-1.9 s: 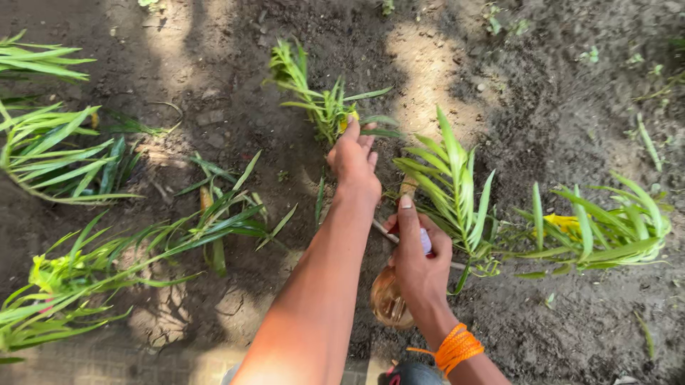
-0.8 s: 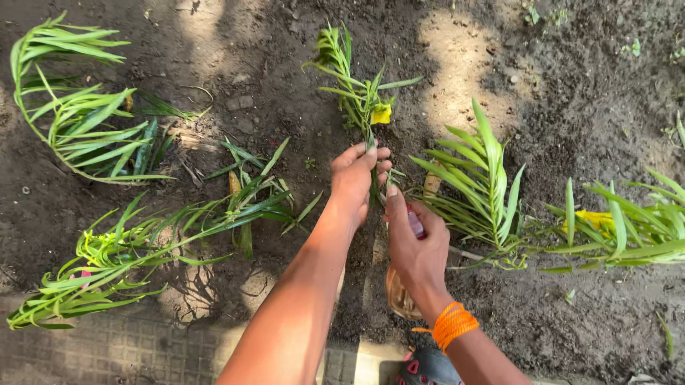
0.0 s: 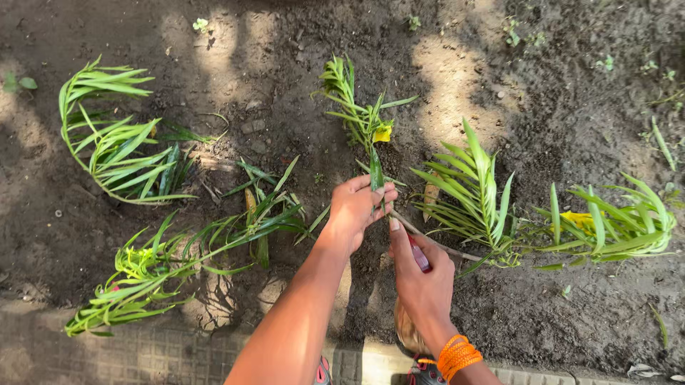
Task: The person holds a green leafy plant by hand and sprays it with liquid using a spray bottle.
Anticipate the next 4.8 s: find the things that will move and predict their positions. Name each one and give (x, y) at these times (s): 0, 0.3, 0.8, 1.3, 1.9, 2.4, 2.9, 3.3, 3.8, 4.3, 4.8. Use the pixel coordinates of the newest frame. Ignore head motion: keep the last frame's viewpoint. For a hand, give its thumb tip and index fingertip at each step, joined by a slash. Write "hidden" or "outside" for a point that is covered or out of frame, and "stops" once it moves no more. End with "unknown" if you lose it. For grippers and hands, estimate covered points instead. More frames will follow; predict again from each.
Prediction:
amber spray bottle: (413, 308) (411, 303) (404, 312) (389, 321) (384, 362) (452, 381) outside outside outside outside outside
green leafy sprig: (476, 195) (476, 195) (476, 195) (476, 195) (476, 195) (476, 195) (476, 195) (476, 195) (463, 202) (454, 214) (459, 240)
left hand: (383, 191)/(388, 182) (383, 190)/(386, 188) (374, 195)/(378, 184) (358, 208)/(359, 198) (310, 249)/(312, 252) (321, 287)/(317, 293) (419, 281)/(420, 290) (494, 216)/(429, 210) (504, 216)/(454, 233) (477, 258)/(466, 248) (486, 278)/(475, 263)
right hand: (397, 229)/(397, 247) (402, 225)/(394, 248) (395, 226)/(387, 245) (386, 242)/(375, 261) (390, 270)/(373, 293) (458, 292)/(436, 312) (559, 319)/(529, 336) (612, 341)/(575, 348) (610, 345)/(569, 348) (575, 352)/(536, 356) (579, 382)/(540, 381)

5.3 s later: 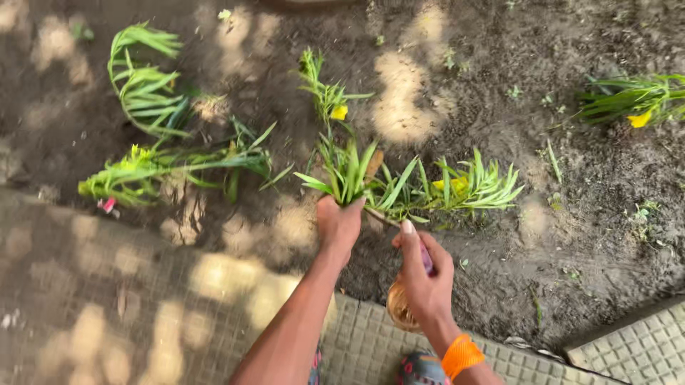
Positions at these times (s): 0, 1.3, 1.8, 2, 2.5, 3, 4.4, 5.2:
amber spray bottle: (409, 294) (402, 266) (417, 243) (425, 240) (424, 256) (423, 255) (426, 253) (412, 261)
green leafy sprig: (348, 180) (349, 192) (361, 164) (371, 167) (372, 175) (378, 170) (370, 182) (370, 184)
left hand: (366, 195)/(361, 187) (325, 183)/(342, 168) (366, 178)/(354, 162) (371, 184)/(371, 168) (375, 192)/(373, 175) (378, 185)/(375, 166) (347, 179)/(376, 176) (356, 179)/(369, 176)
right hand: (407, 229)/(395, 248) (401, 216)/(390, 228) (396, 201)/(386, 199) (387, 201)/(386, 201) (383, 215)/(391, 226) (387, 222)/(391, 221) (390, 220)/(385, 215) (374, 232)/(378, 230)

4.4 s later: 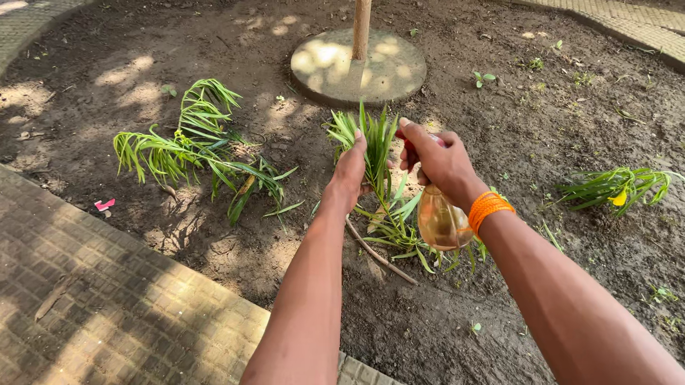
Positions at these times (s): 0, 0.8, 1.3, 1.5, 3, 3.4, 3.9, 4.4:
amber spray bottle: (441, 203) (426, 204) (421, 207) (421, 212) (446, 215) (451, 219) (451, 224) (456, 227)
left hand: (358, 133)/(385, 151) (367, 135)/(378, 149) (368, 133)/(379, 146) (366, 134)/(378, 146) (376, 154)/(380, 146) (370, 135)/(382, 141) (372, 132)/(383, 143) (388, 146)/(385, 149)
right hand: (404, 122)/(396, 150) (388, 121)/(388, 156) (386, 122)/(389, 151) (384, 124)/(387, 159) (409, 132)/(403, 156) (401, 141)/(401, 168) (409, 137)/(400, 160) (406, 148)/(398, 175)

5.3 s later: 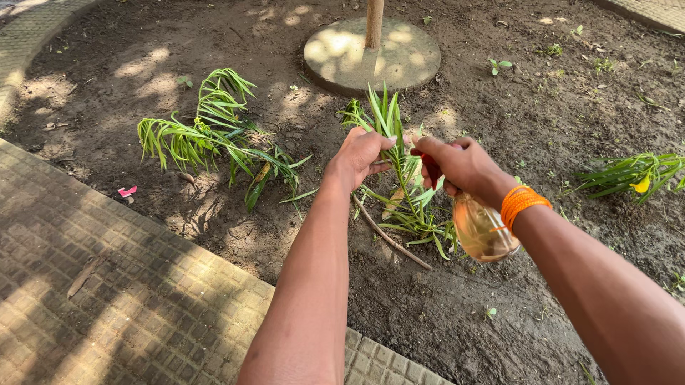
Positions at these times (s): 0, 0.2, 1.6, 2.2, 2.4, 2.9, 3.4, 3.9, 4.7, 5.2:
amber spray bottle: (479, 216) (472, 207) (481, 221) (483, 223) (481, 222) (471, 220) (469, 218) (463, 212) (462, 216) (455, 214)
left hand: (396, 140)/(397, 141) (397, 142)/(400, 145) (393, 154)/(391, 149) (397, 163)/(395, 153) (397, 160)/(396, 155) (389, 153)/(379, 146) (387, 150)/(381, 151) (382, 138)/(383, 147) (378, 128)/(382, 148) (355, 117)/(377, 144)
right hand: (417, 141)/(424, 176) (422, 127)/(417, 153) (420, 149)/(423, 178) (418, 152)/(420, 179) (420, 150)/(427, 184) (408, 151)/(411, 175) (410, 149)/(416, 176) (406, 142)/(416, 177) (403, 150)/(409, 174) (403, 145)/(409, 176)

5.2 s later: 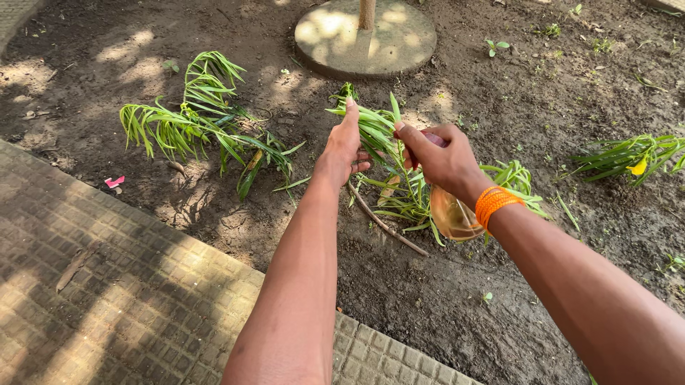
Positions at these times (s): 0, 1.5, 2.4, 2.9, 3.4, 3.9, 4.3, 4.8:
amber spray bottle: (454, 200) (453, 199) (449, 195) (444, 198) (465, 208) (459, 213) (461, 214) (468, 217)
green leafy sprig: (384, 144) (392, 145) (392, 148) (386, 147) (393, 148) (395, 149) (399, 154) (409, 144)
left hand: (349, 99)/(373, 127) (373, 115)/(375, 120) (350, 107)/(369, 113) (353, 106)/(370, 116) (360, 106)/(366, 116) (337, 112)/(342, 114) (368, 156)/(368, 164) (411, 155)/(391, 156)
right hand: (400, 128)/(406, 161) (408, 119)/(407, 146) (406, 116)/(401, 141) (401, 121)/(398, 147) (418, 128)/(421, 156) (420, 136)/(422, 158) (419, 139)/(423, 172) (435, 139)/(445, 156)

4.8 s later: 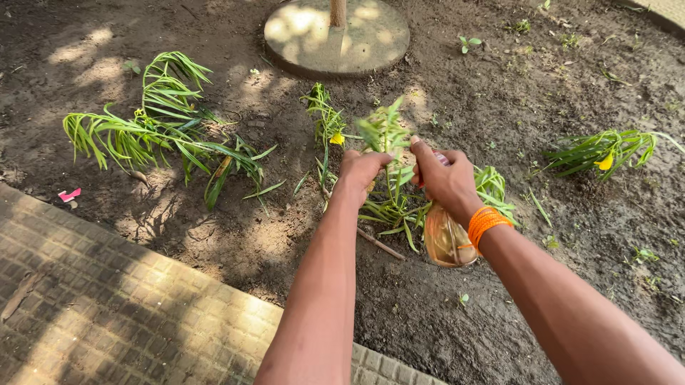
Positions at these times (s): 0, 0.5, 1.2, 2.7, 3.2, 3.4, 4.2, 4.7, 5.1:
amber spray bottle: (448, 221) (457, 222) (448, 223) (431, 213) (434, 212) (434, 208) (436, 198) (435, 205) (435, 208)
green leafy sprig: (387, 148) (376, 150) (370, 136) (361, 139) stops
left hand: (391, 158)/(371, 157) (376, 158)/(380, 156) (373, 146)/(372, 138) (347, 118)/(353, 119) (356, 122)/(358, 122) (355, 122)/(354, 122) (365, 126)/(362, 126) (369, 120)/(364, 117) (369, 122)/(363, 118)
right hand: (415, 142)/(426, 159) (420, 143)/(423, 176) (401, 143)/(406, 176) (393, 128)/(394, 162) (393, 125)/(391, 153) (398, 120)/(398, 150) (421, 105)/(406, 129) (411, 116)/(399, 142) (407, 119)/(394, 139)

